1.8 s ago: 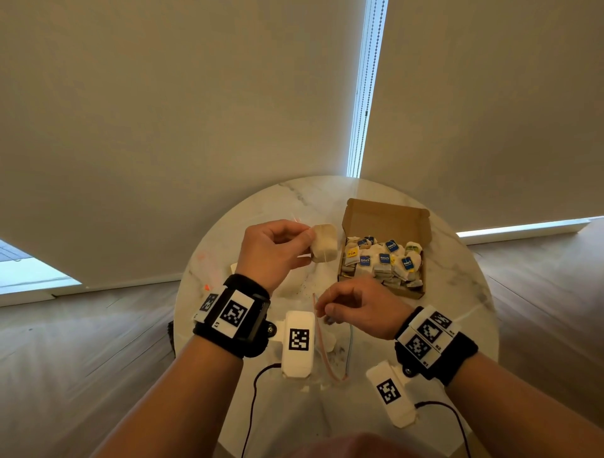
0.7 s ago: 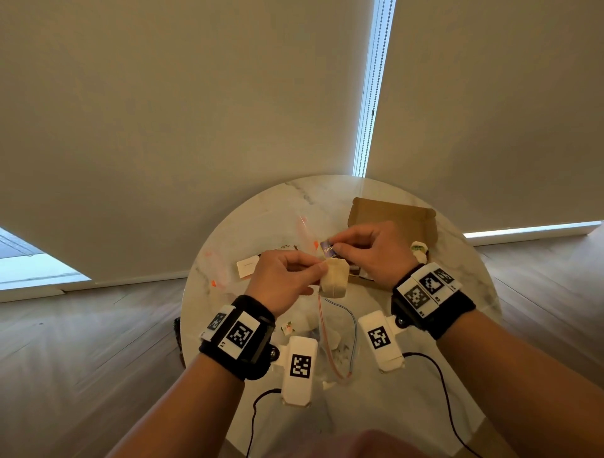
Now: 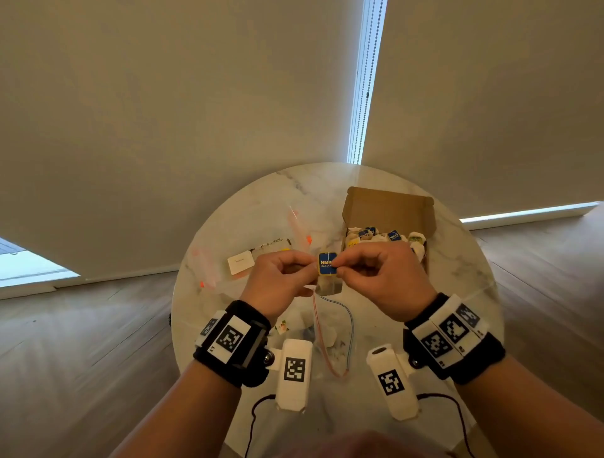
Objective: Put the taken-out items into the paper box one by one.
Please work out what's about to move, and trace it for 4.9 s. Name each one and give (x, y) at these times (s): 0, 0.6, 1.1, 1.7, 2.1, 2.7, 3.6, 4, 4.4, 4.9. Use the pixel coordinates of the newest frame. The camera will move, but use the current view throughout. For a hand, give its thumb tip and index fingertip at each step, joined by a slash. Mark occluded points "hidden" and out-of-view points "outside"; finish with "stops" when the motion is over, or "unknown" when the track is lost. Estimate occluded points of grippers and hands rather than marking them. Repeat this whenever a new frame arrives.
tea bag with blue tag: (328, 280) (336, 273) (356, 253) stops
beige tea bag: hidden hidden hidden hidden hidden hidden hidden (304, 299) (306, 292) (306, 268)
clear zip bag with red-blue seal: (319, 336) (319, 336) (319, 336) (319, 336) (319, 336) (304, 337) (311, 336) (314, 342) stops
left hand: (322, 263)/(323, 264) (328, 269)/(329, 261) (302, 264)/(307, 261) (289, 269)/(294, 266) (258, 295)/(263, 292) (280, 318)/(268, 316) (292, 320)/(289, 326) (300, 293)/(293, 302) (299, 269)/(294, 268) (296, 255)/(298, 249)
right hand: (338, 269)/(332, 262) (339, 266)/(337, 263) (358, 250)/(360, 244) (348, 254)/(359, 253) (328, 292)/(343, 307) (324, 312)/(323, 323) (327, 308)/(328, 318) (307, 317)/(310, 287) (305, 286)/(304, 292) (310, 302)/(305, 303)

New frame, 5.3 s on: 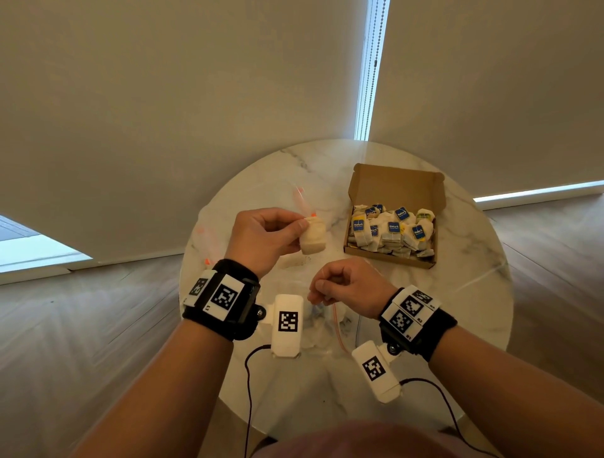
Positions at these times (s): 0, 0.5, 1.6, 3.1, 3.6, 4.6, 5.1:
beige tea bag: (312, 237) (308, 240) (326, 244) (385, 223) stops
clear zip bag with red-blue seal: (321, 325) (321, 325) (321, 325) (321, 325) (308, 304) (326, 308) (323, 301)
left hand: (304, 224)/(305, 221) (300, 230)/(300, 228) (317, 232)/(319, 228) (230, 286)/(235, 279) (267, 339)/(255, 302) (263, 313)/(276, 321) (331, 316)/(308, 304)
right hand: (319, 284)/(313, 289) (324, 289)/(326, 285) (325, 235)/(322, 226) (398, 214)/(398, 215) (327, 292)/(347, 307) (370, 296)/(369, 302) (330, 295)/(329, 299)

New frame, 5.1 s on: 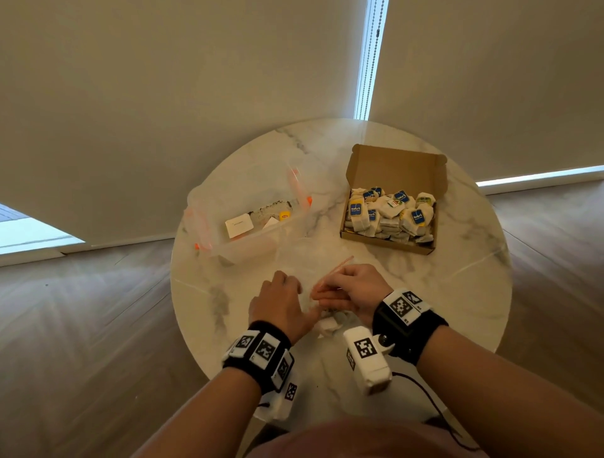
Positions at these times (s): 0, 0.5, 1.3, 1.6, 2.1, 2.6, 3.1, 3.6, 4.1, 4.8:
clear zip bag with red-blue seal: (316, 288) (316, 282) (320, 286) (324, 288) (315, 288) (317, 277) (319, 289) (327, 316) stops
tea bag with yellow tag: hidden hidden hidden hidden hidden hidden hidden (329, 250) (306, 267) (300, 245)
crumpled beige tea bag: hidden hidden (353, 293) (368, 285) (335, 290) (311, 309) (362, 283) (367, 257) (356, 268) (359, 269)
left hand: (325, 303)/(301, 291) (310, 291)/(305, 293) (293, 285)/(290, 290) (295, 282)/(292, 287) (297, 285)/(294, 289) (295, 285)/(292, 289) (296, 286)/(289, 287) (336, 245)/(340, 239) (312, 249)/(313, 250) (324, 264)/(314, 258)
right hand: (324, 282)/(322, 285) (325, 330)/(325, 295) (359, 300)/(349, 290) (369, 286)/(363, 281) (323, 293)/(331, 301) (319, 307)/(323, 312) (341, 288)/(342, 290) (338, 253)/(338, 254) (344, 250)/(333, 248) (343, 248)/(336, 246)

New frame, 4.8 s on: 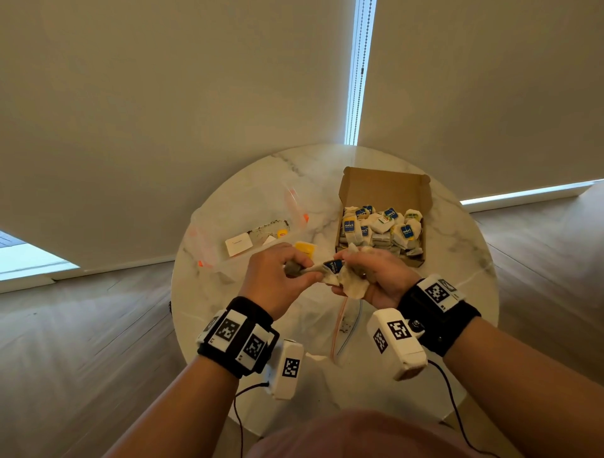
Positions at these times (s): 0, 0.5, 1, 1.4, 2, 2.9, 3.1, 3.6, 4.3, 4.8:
tea bag with yellow tag: (300, 257) (301, 247) (295, 279) (300, 254) (286, 233) (295, 236) (292, 229) (289, 205) (258, 199) (273, 188)
tea bag with blue tag: (329, 272) (323, 270) (318, 267) (315, 270) (313, 279) (310, 260) (308, 254) (312, 231) (280, 218) (302, 210)
crumpled beige tea bag: (355, 279) (353, 268) (354, 253) (350, 254) (345, 260) (359, 240) (358, 241) (336, 254) (340, 273) (333, 268)
left hand: (323, 274)/(314, 269) (320, 267)/(312, 262) (299, 245)/(307, 278) (315, 256)/(317, 266) (295, 238)/(299, 242) (306, 250)/(305, 253) (304, 244)/(303, 246) (302, 219)/(303, 217) (272, 209)/(274, 207) (287, 199)/(287, 199)
right hand: (340, 259)/(333, 258) (330, 266)/(327, 263) (329, 267)/(331, 254) (325, 267)/(325, 253) (325, 278)/(325, 257) (337, 243)/(336, 237) (340, 240)/(342, 251) (314, 265)/(315, 247) (319, 281)/(313, 277) (312, 272)/(307, 270)

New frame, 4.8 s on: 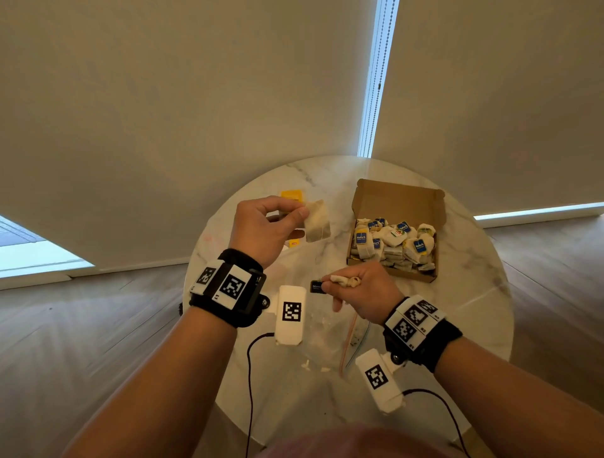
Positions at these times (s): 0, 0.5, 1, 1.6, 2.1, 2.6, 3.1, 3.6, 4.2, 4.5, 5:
tea bag with yellow tag: (291, 199) (312, 227) (303, 251) (305, 245) (319, 271) (351, 234) (392, 232) (383, 239) stops
tea bag with blue tag: (317, 221) (333, 255) (322, 279) (331, 265) (332, 257) (376, 240) hidden hidden (366, 239) stops
crumpled beige tea bag: (345, 280) (358, 254) (358, 235) (362, 255) (360, 251) (407, 249) (451, 276) (441, 263) (369, 276) (350, 270) (364, 274)
left hand: (304, 211)/(304, 210) (318, 242)/(322, 241) (312, 269)/(314, 268) (308, 256)/(318, 256) (324, 274)/(325, 266) (354, 241)/(351, 224) (396, 236)/(390, 229) (393, 217)/(383, 212) (353, 267)/(353, 264) (330, 253)/(332, 254) (330, 250)/(326, 238)
right hand: (325, 283)/(320, 281) (334, 259)/(331, 256) (339, 238)/(334, 244) (338, 266)/(339, 257) (336, 259)/(339, 254) (385, 244)/(382, 257) (433, 272)/(432, 283) (427, 258)/(426, 274) (370, 238)/(345, 270) (365, 245)/(342, 272) (350, 288)/(348, 267)

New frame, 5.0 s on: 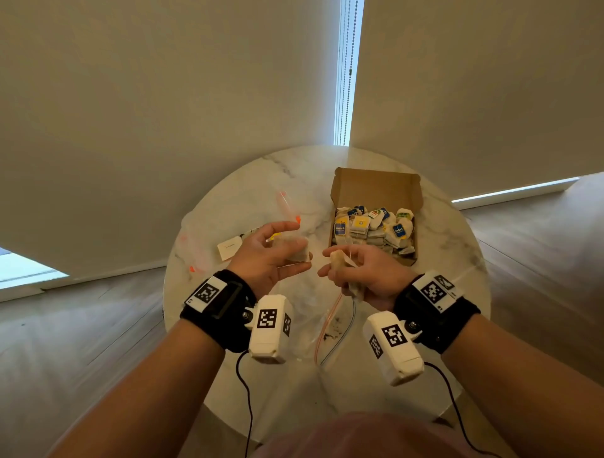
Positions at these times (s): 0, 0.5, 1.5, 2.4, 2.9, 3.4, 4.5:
crumpled beige tea bag: (340, 263) (337, 262) (311, 244) (318, 260) (313, 257) (313, 247) (324, 241)
left hand: (303, 241)/(300, 228) (308, 252)/(308, 240) (309, 241)/(308, 231) (310, 245)/(325, 251) (315, 238)/(315, 238) (308, 233)/(314, 231) (318, 233)/(314, 218)
right hand: (327, 278)/(324, 257) (336, 259)/(332, 265) (317, 237)/(321, 231) (340, 253)/(327, 224) (325, 245)/(329, 233) (324, 232)/(329, 227) (326, 235)/(323, 231)

